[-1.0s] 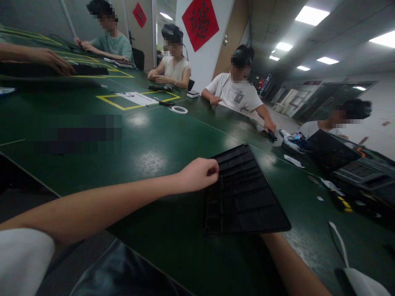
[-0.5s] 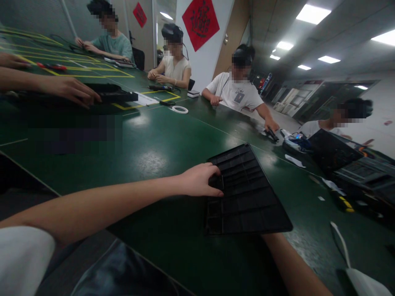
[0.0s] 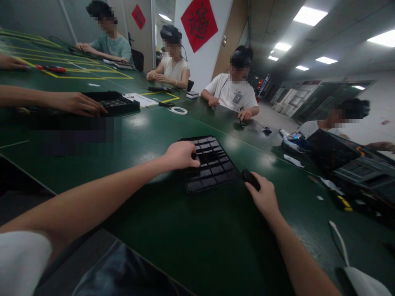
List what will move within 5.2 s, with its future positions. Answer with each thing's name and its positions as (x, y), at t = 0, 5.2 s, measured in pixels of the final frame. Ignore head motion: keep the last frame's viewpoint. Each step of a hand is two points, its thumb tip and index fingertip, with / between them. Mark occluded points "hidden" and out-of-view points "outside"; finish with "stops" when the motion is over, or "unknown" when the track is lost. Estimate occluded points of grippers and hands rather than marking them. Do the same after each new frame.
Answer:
black ribbed plastic tray: (208, 164) (219, 168)
black computer mouse: (250, 179) (245, 188)
left hand: (199, 164)/(194, 157) (205, 168)/(199, 163)
right hand: (246, 184)/(249, 174) (238, 187)/(239, 178)

